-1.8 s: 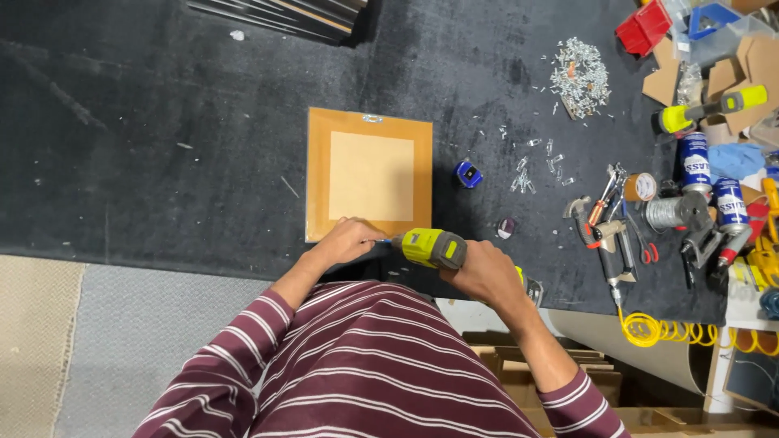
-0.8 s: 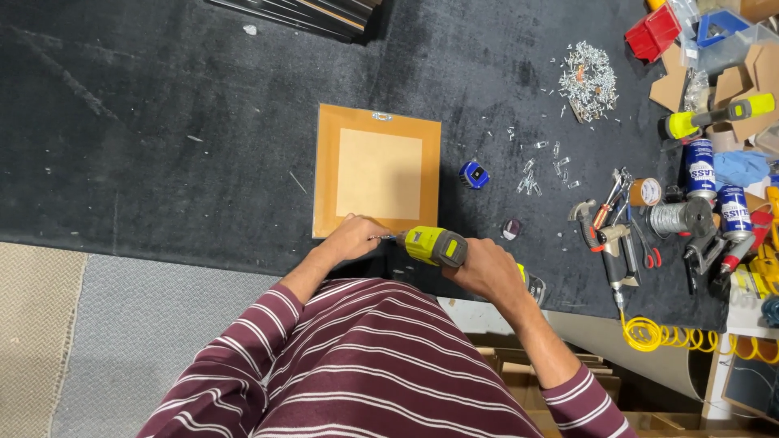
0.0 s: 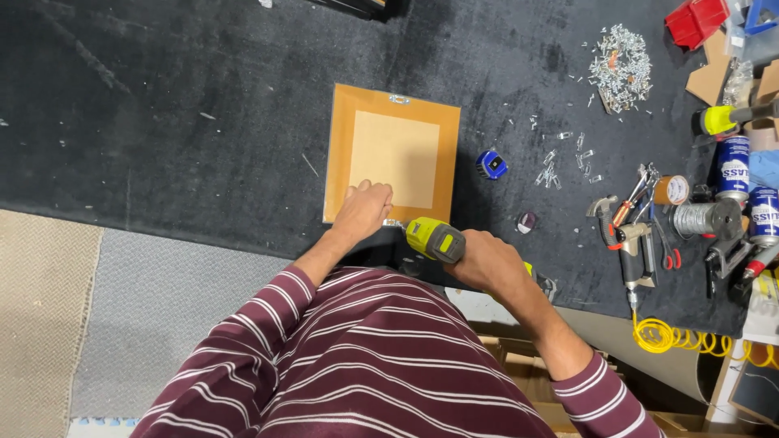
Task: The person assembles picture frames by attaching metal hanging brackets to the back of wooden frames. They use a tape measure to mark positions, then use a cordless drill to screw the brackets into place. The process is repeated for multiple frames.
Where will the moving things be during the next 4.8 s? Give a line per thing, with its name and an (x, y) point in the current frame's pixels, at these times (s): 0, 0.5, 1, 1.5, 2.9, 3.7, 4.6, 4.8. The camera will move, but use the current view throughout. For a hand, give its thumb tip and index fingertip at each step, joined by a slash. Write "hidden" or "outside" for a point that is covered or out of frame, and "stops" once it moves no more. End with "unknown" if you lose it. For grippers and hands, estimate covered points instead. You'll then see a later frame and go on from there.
lime-green cordless drill with blue bit: (435, 240) (438, 237) (434, 238) (436, 240) (440, 237) (484, 241) (489, 246) (492, 247)
left hand: (390, 209)/(385, 207) (391, 222)/(385, 206) (390, 222)/(386, 205) (389, 221)/(385, 204) (385, 206)/(385, 204) (381, 215)/(384, 207) (377, 222)/(382, 219) (381, 222)/(385, 217)
right hand: (441, 265)/(454, 256) (444, 260)/(458, 255) (440, 258)/(455, 256) (444, 258)/(455, 256) (450, 257)/(461, 252) (470, 267)/(471, 245) (471, 271)/(477, 253) (479, 274)/(483, 253)

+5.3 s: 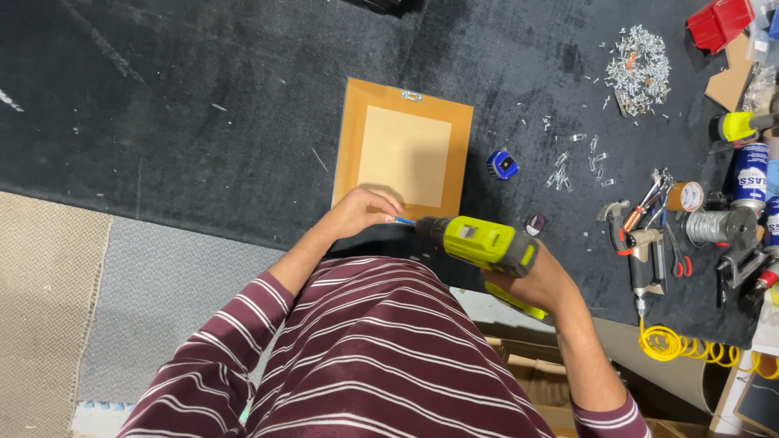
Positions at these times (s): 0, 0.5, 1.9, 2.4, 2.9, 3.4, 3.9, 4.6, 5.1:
lime-green cordless drill with blue bit: (488, 246) (438, 225) (427, 224) (427, 225) (418, 231) stops
left hand: (396, 222)/(402, 217) (388, 213)/(399, 214) (388, 212)/(397, 215) (388, 212)/(395, 215) (387, 212)/(395, 214) (387, 211)/(397, 214) (377, 202)/(398, 202) (328, 202)/(332, 181) (331, 203)/(332, 177)
right hand: (475, 268)/(482, 252) (441, 248)/(462, 241) (438, 247)/(454, 244) (440, 248)/(455, 244) (429, 253)/(444, 244) stops

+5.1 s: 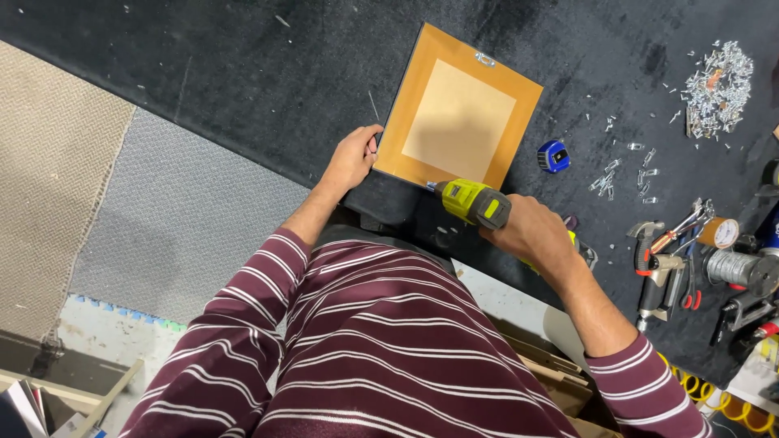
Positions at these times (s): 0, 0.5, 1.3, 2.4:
lime-green cordless drill with blue bit: (475, 203) (471, 201) (637, 266) (640, 268)
right hand: (475, 225)/(496, 224) (474, 227)/(497, 220) (628, 224)/(616, 249) (544, 238)/(550, 222)

